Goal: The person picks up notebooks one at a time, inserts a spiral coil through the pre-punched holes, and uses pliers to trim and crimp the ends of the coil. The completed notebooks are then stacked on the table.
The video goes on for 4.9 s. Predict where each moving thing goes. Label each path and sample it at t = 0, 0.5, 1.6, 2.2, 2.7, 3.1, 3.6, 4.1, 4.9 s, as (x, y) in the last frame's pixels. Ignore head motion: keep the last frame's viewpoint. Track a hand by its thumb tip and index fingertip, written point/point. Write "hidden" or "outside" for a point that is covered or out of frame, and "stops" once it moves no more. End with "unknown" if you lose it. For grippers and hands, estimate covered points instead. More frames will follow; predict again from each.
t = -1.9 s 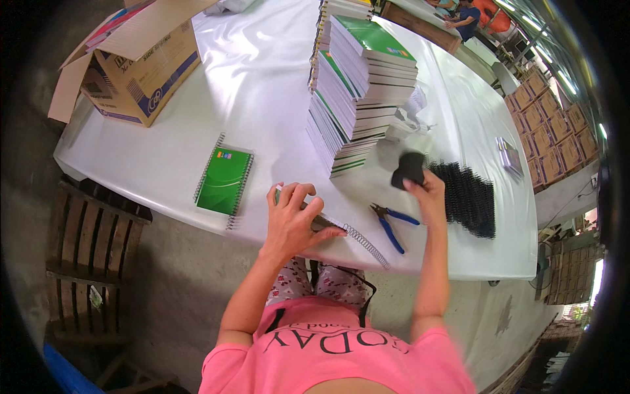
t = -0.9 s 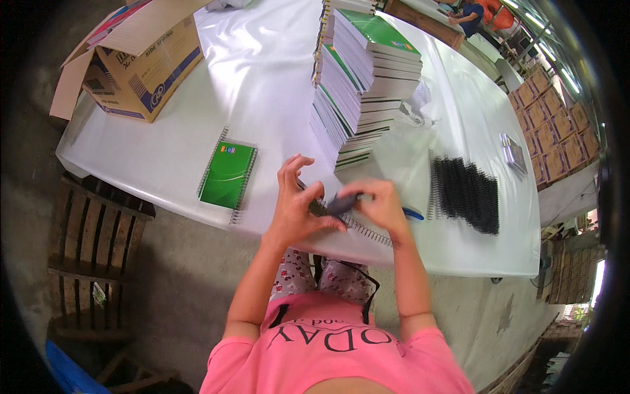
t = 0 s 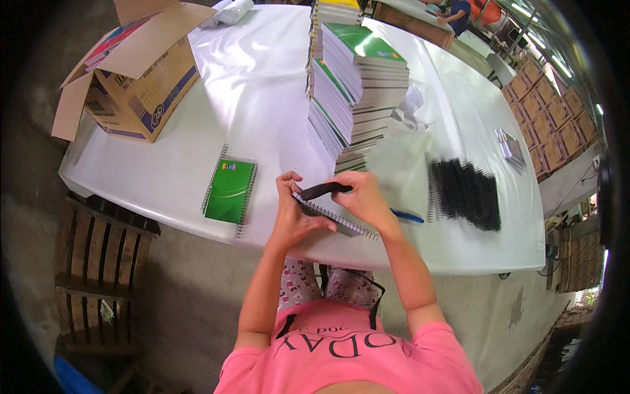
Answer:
black rubber pad: (325, 190) (392, 177) stops
blue-handled pliers: (401, 216) (390, 226) (347, 233) (377, 221) stops
green notebook: (326, 215) (325, 207) (293, 205) (232, 181) (229, 191) stops
green notebook: (364, 43) (364, 43) (364, 43) (364, 43) (364, 43) (361, 44) (375, 33) (318, 196) (306, 211)
black spiral coil: (336, 217) (330, 197) (302, 187) (212, 171) (212, 179) stops
left hand: (337, 225)/(298, 186) (314, 204)/(306, 196) (270, 209)/(254, 197) (209, 203)/(204, 197) (204, 201)/(199, 196) (204, 191)/(193, 180) (291, 127)/(277, 98) (306, 195)/(317, 190) (340, 215)/(327, 202)
right hand: (335, 193)/(327, 182) (390, 234)/(399, 210) (343, 246)/(346, 218) (234, 156)/(232, 141) (234, 168)/(232, 146) (371, 49)/(385, 59) (386, 44)/(402, 37) (429, 162)/(436, 152) (374, 214)/(367, 199)

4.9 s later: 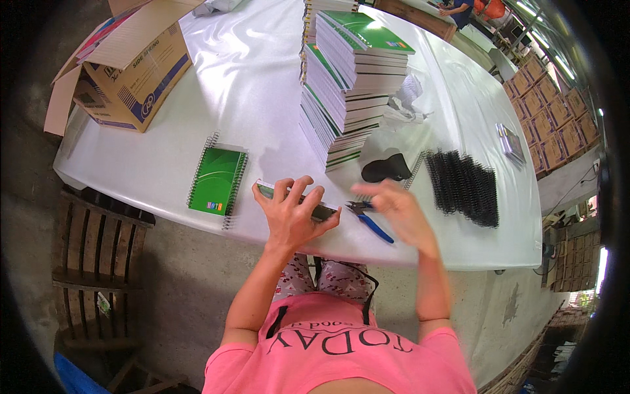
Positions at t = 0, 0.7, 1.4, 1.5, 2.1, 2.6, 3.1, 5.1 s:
black rubber pad: (386, 169) (386, 169) (387, 170) (400, 163) (375, 222) (330, 206) (323, 175) (394, 170)
blue-handled pliers: (367, 217) (367, 217) (367, 217) (367, 217) (367, 217) (367, 217) (367, 217) (299, 259)
green notebook: (299, 202) (304, 202) (305, 203) (303, 203) (306, 205) (307, 203) (310, 201) (276, 182)
black spiral coil: hidden (349, 216) (367, 236) (366, 234) (352, 226) (354, 231) (331, 207) (295, 178)
left hand: (334, 207)/(320, 193) (339, 215)/(316, 195) (335, 224)/(310, 200) (334, 226)/(308, 202) (334, 224)/(308, 201) (329, 222)/(303, 197) (326, 215)/(283, 171) (283, 213)/(274, 215)
right hand: (369, 206)/(362, 191) (349, 214)/(346, 203) (401, 170)/(389, 154) (396, 176)/(391, 157) (357, 214)/(355, 205) (340, 202)/(327, 194) (328, 188)/(316, 177) (304, 258)/(295, 229)

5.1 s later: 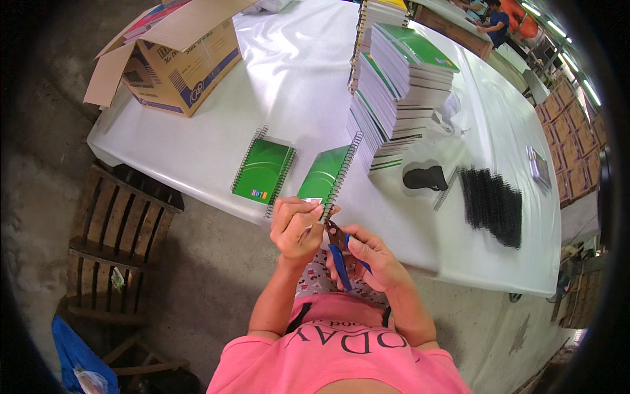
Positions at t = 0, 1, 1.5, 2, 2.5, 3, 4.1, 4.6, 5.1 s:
black rubber pad: (424, 178) (424, 178) (424, 178) (424, 178) (424, 178) (424, 178) (424, 178) (433, 180) (390, 184)
blue-handled pliers: (342, 250) (403, 227) stops
green notebook: (325, 177) (267, 169) stops
green notebook: (416, 47) (416, 47) (416, 47) (340, 121) (329, 201) (334, 201) (339, 193) (341, 198) (344, 197)
black spiral coil: (342, 176) (285, 179) stops
black spiral coil: (446, 189) (446, 189) (446, 189) (446, 189) (454, 192) (394, 210) (381, 204) (393, 228) (393, 227)
left hand: (325, 209)/(318, 209) (255, 200)/(244, 170) (251, 202)/(234, 159) (315, 135)/(316, 103) (352, 218)/(338, 198) (367, 209)/(345, 197) (366, 207)/(350, 191) (362, 218)/(339, 196) (364, 215)/(339, 193)
right hand: (343, 253)/(336, 225) (280, 165)/(294, 140) (455, 40)/(471, 50) (388, 152)/(405, 143) (454, 186)/(463, 179) (388, 210)/(386, 199) (379, 207)/(377, 194) (433, 191)/(425, 176) (387, 189)/(378, 182)

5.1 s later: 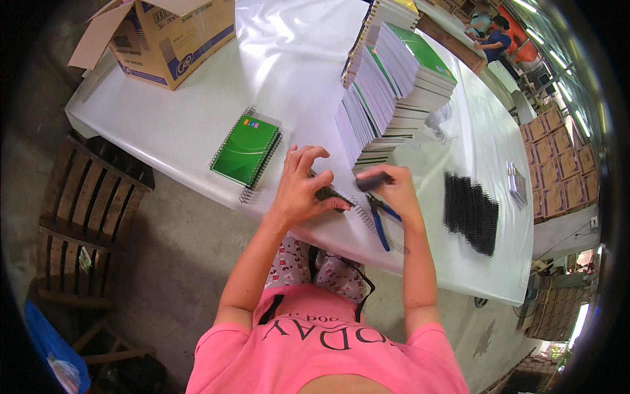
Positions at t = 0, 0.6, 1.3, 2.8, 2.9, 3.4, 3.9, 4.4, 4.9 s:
black rubber pad: (373, 180) (368, 195) (412, 173) (366, 209) (389, 207) (349, 206) (351, 183) (329, 188) (425, 176)
green notebook: (324, 189) (328, 190) (322, 198) (323, 195) (325, 196) (319, 196) (321, 199) (324, 197) (342, 196)
black spiral coil: (372, 224) (381, 231) (358, 198) (376, 236) (382, 233) (370, 229) (349, 212) (344, 205) (347, 189)
left hand: (344, 210)/(321, 184) (346, 209)/(323, 184) (349, 203)/(328, 189) (346, 217)/(320, 188) (347, 218)/(321, 190) (342, 217)/(320, 190) (337, 215)/(310, 174) (337, 212)/(307, 164) (330, 187)/(321, 169)
right hand: (369, 186)/(361, 177) (367, 194)/(360, 185) (357, 210)/(372, 183) (364, 210)/(360, 196) (378, 211)/(374, 198) (354, 201)/(344, 191) (345, 193)/(339, 179) (335, 181)/(328, 170) (429, 195)/(441, 177)

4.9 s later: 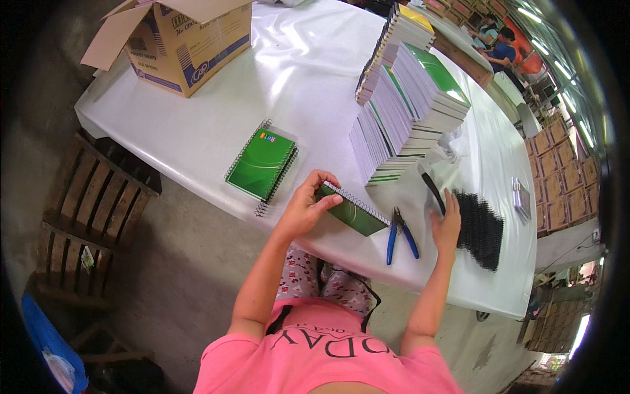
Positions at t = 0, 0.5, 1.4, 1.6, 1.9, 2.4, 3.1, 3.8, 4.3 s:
blue-handled pliers: (400, 231) (397, 234) (365, 239) (367, 242) (367, 239) (364, 249) (420, 235) stops
green notebook: (351, 210) (347, 203) (346, 195) (344, 188) (347, 198) (340, 190) (291, 169) (258, 162) (282, 163)
black spiral coil: (358, 204) (359, 197) (355, 191) (353, 189) (357, 195) (356, 189) (274, 142) (246, 148) (269, 147)
left hand: (341, 202)/(333, 183) (334, 195)/(327, 187) (342, 206)/(334, 197) (336, 208)/(334, 197) (337, 208)/(336, 197) (346, 212)/(337, 204) (240, 180)/(240, 167) (236, 161)/(237, 153) (215, 161)/(204, 150)
right hand: (436, 209)/(448, 192) (389, 245)/(401, 224) (351, 249)/(360, 219) (353, 252)/(361, 221) (354, 252)/(362, 222) (357, 263)/(353, 236) (352, 212)/(364, 169) (273, 153)/(282, 133) (439, 358)/(481, 349)

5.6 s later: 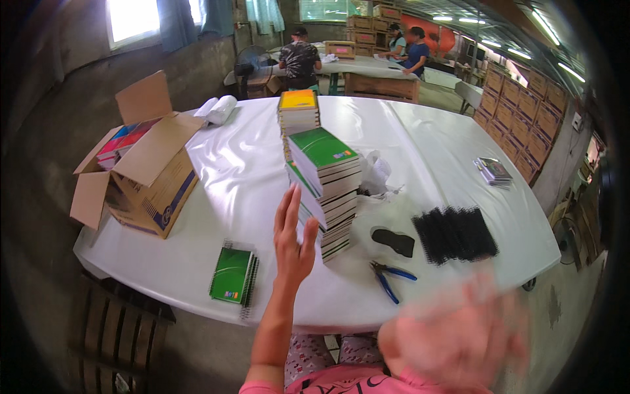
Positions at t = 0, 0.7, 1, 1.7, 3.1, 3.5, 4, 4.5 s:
black rubber pad: (393, 241) (393, 241) (393, 241) (393, 241) (393, 241) (399, 232) (357, 278) (354, 266)
green notebook: (323, 148) (357, 124) (299, 207) (315, 284) (316, 279) (321, 280) (321, 282) (329, 285)
black spiral coil: hidden hidden hidden (437, 232) (357, 284) (374, 299) (382, 303) (364, 289)
left hand: (315, 218)/(297, 189) (337, 173)/(322, 148) (288, 215)/(280, 192) (346, 284)/(323, 277) (344, 286)/(326, 273) (349, 295)/(327, 281) (350, 297)/(325, 284) (346, 295)/(319, 279)
right hand: (456, 316)/(486, 293) (360, 131)/(374, 118) (354, 237)/(367, 201) (443, 226)/(439, 207) (357, 284)/(353, 275) (413, 244)/(407, 229) (364, 279)/(351, 274) (359, 270)/(347, 262)

